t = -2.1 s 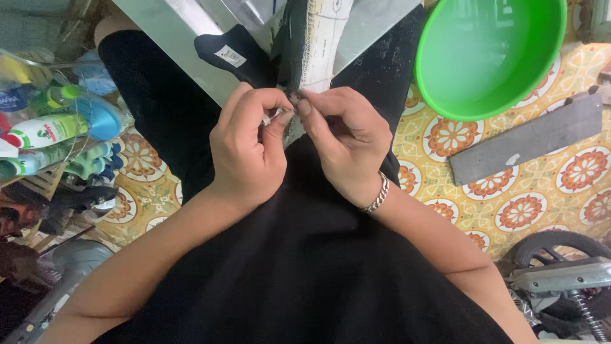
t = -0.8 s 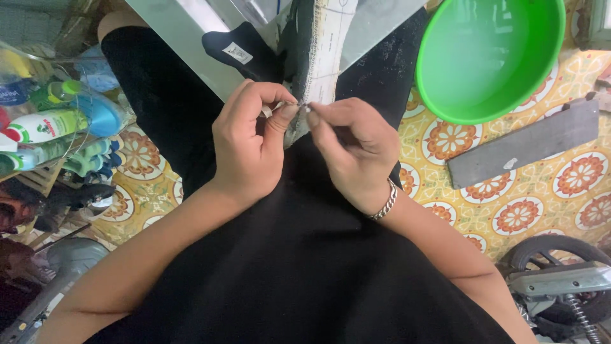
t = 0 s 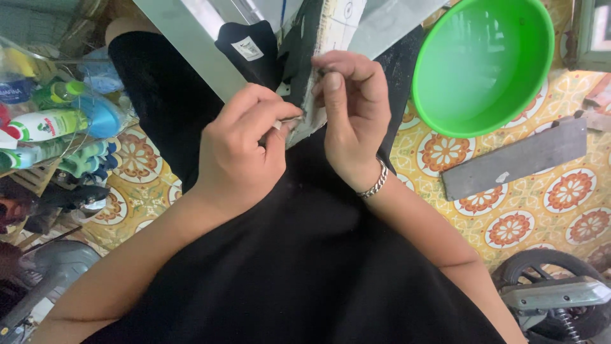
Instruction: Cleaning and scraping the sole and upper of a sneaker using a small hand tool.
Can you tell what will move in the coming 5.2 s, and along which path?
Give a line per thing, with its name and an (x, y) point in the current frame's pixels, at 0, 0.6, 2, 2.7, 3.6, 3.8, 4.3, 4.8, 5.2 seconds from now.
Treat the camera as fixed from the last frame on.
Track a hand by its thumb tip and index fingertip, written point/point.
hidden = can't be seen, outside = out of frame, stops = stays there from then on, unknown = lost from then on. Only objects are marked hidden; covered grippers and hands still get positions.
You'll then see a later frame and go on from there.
black and grey sneaker: (301, 50) (295, 55) (377, 36) (373, 33) (293, 38) (264, 49) (277, 54) stops
small scraping blade: (325, 71) (313, 74) (388, 72) (381, 76) (336, 67) (333, 69) (325, 88) (324, 85) (323, 84)
left hand: (283, 119)/(295, 110) (291, 127)/(286, 122) (378, 74)/(368, 71) (378, 66)/(370, 66) (325, 104)/(318, 102) (301, 85)/(297, 88) (316, 86)/(312, 89) stops
right hand: (333, 78)/(335, 69) (315, 72)/(318, 67) (390, 83)/(397, 81) (379, 85)/(388, 84) (340, 73)/(336, 74) (337, 76)/(333, 77) (338, 91)/(338, 92) (334, 86)/(333, 88) (331, 86)/(332, 88)

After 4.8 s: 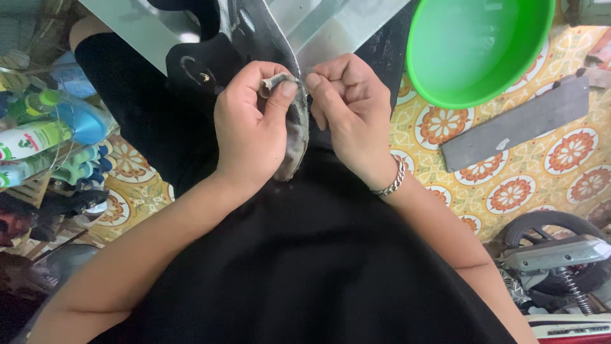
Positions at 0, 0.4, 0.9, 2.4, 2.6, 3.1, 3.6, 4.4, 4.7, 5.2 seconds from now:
black and grey sneaker: (253, 48) (254, 47) (252, 45) (255, 46) (253, 47) (254, 49) (252, 51) (237, 56) (247, 55) (249, 44)
small scraping blade: (305, 77) (304, 77) (303, 83) (303, 84) (299, 80) (299, 87) (336, 29) (301, 49) (314, 82) (315, 73)
left hand: (296, 78)/(291, 83) (293, 79)/(290, 79) (290, 78)/(287, 82) (290, 83)/(288, 86) (288, 83)/(286, 86) (289, 85)/(287, 86) (285, 92)/(283, 92) (275, 110)/(270, 100) (278, 94)/(278, 91) (254, 78)/(283, 63)
right hand: (316, 78)/(315, 81) (312, 78)/(314, 80) (312, 83)/(315, 87) (312, 86)/(314, 91) (307, 83)/(307, 87) (309, 91)/(310, 96) (341, 38)/(337, 44) (307, 57)/(307, 61) (321, 87)/(324, 87) (321, 77)/(320, 76)

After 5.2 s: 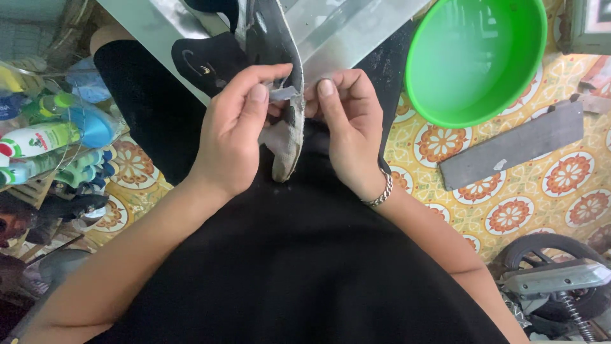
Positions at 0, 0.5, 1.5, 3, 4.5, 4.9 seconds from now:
black and grey sneaker: (263, 54) (261, 56) (254, 56) (256, 54) (301, 47) (300, 47)
small scraping blade: (322, 82) (319, 86) hidden (296, 99) (331, 84) (331, 85)
left hand: (266, 84)/(293, 71) (289, 101)/(285, 95) (279, 102)/(276, 92) (284, 104)/(284, 102) (325, 82)/(324, 77) (324, 80)/(324, 76)
right hand: (327, 86)/(326, 85) (324, 96)/(323, 94) (317, 130)/(316, 125) (301, 104)/(307, 103) (335, 84)/(334, 92) (335, 87)/(335, 94)

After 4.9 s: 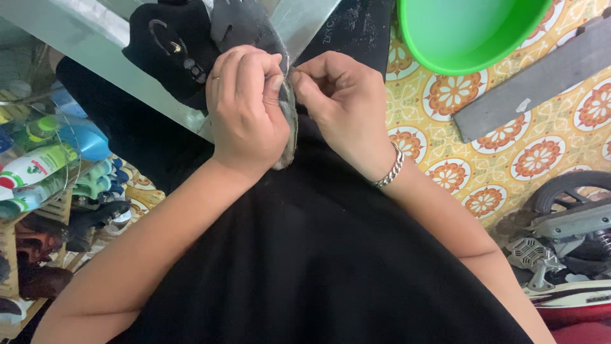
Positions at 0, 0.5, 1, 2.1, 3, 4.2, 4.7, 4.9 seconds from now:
black and grey sneaker: (239, 36) (237, 36) (238, 35) (239, 35) (237, 35) (236, 36) (213, 39) (208, 42)
small scraping blade: (290, 72) (290, 77) (295, 67) (295, 78) (293, 69) (300, 64) (311, 72) (308, 82)
left hand: (278, 70)/(276, 66) (278, 71)/(275, 64) (278, 70)/(274, 65) (277, 69)/(275, 64) (274, 71)/(272, 66) (272, 72)/(269, 71) (259, 89)/(223, 33) (269, 96)/(258, 66)
right hand: (295, 74)/(299, 81) (296, 80)/(299, 86) (302, 70)/(301, 76) (302, 81)/(302, 88) (299, 73)/(299, 77) (309, 70)/(309, 74) (312, 75)/(314, 78) (312, 85)/(314, 85)

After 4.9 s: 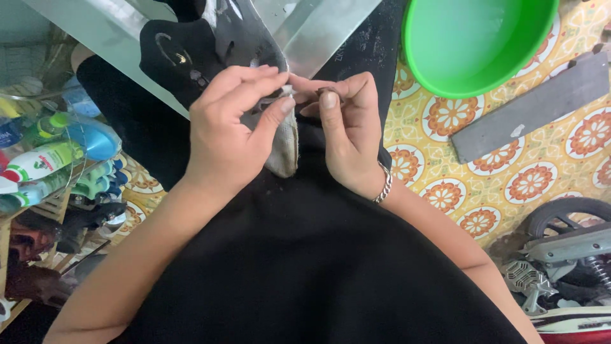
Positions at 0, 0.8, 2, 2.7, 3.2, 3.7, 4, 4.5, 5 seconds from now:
black and grey sneaker: (241, 50) (242, 53) (246, 53) (248, 54) (248, 54) (246, 50) (247, 48) (236, 54) (229, 59)
small scraping blade: (326, 91) (287, 80) (294, 81) (293, 87) (306, 92) (317, 95) (311, 88) hidden hidden
left hand: (291, 101)/(283, 74) (274, 91)/(267, 87) (280, 90)/(274, 81) (281, 92)/(275, 84) (280, 80)/(278, 82) (295, 97)/(287, 87) (285, 85)/(276, 85) (267, 102)/(276, 78) (288, 90)/(266, 121)
right hand: (329, 94)/(330, 94) (293, 84)/(293, 85) (301, 85)/(298, 85) (297, 89)/(298, 96) (317, 89)/(315, 94) (325, 102)/(322, 102) (318, 94)/(317, 97) (312, 131)/(312, 130) (286, 143)/(294, 140)

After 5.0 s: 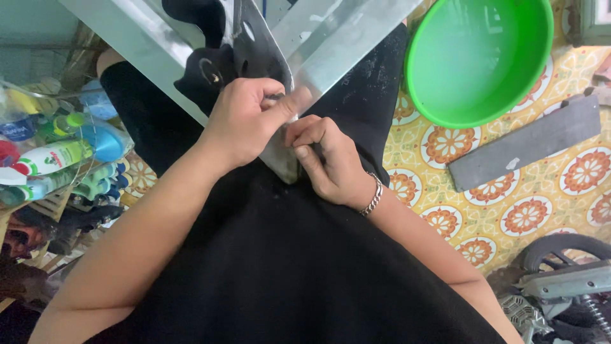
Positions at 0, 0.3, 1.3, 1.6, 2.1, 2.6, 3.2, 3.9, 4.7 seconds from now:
black and grey sneaker: (250, 65) (251, 62) (266, 68) (267, 64) (262, 62) (262, 62) (260, 63) (260, 61) (265, 59)
small scraping blade: hidden hidden (318, 98) (319, 98) (314, 100) (322, 105) (318, 105) (318, 112) (332, 114)
left hand: (302, 97)/(278, 125) (293, 107)/(274, 117) (308, 104)/(289, 112) (310, 105)/(291, 110) (305, 108)/(294, 109) (308, 105)/(293, 109) (306, 106)/(290, 109) (305, 105)/(294, 108) (316, 109)/(290, 116)
right hand: (296, 146)/(304, 143) (325, 131)/(326, 131) (326, 105)/(326, 104) (325, 103)/(326, 104) (318, 105)/(323, 103) (329, 111)/(330, 109) (323, 110)/(324, 111) (324, 115)/(327, 115) (337, 119)/(340, 120)

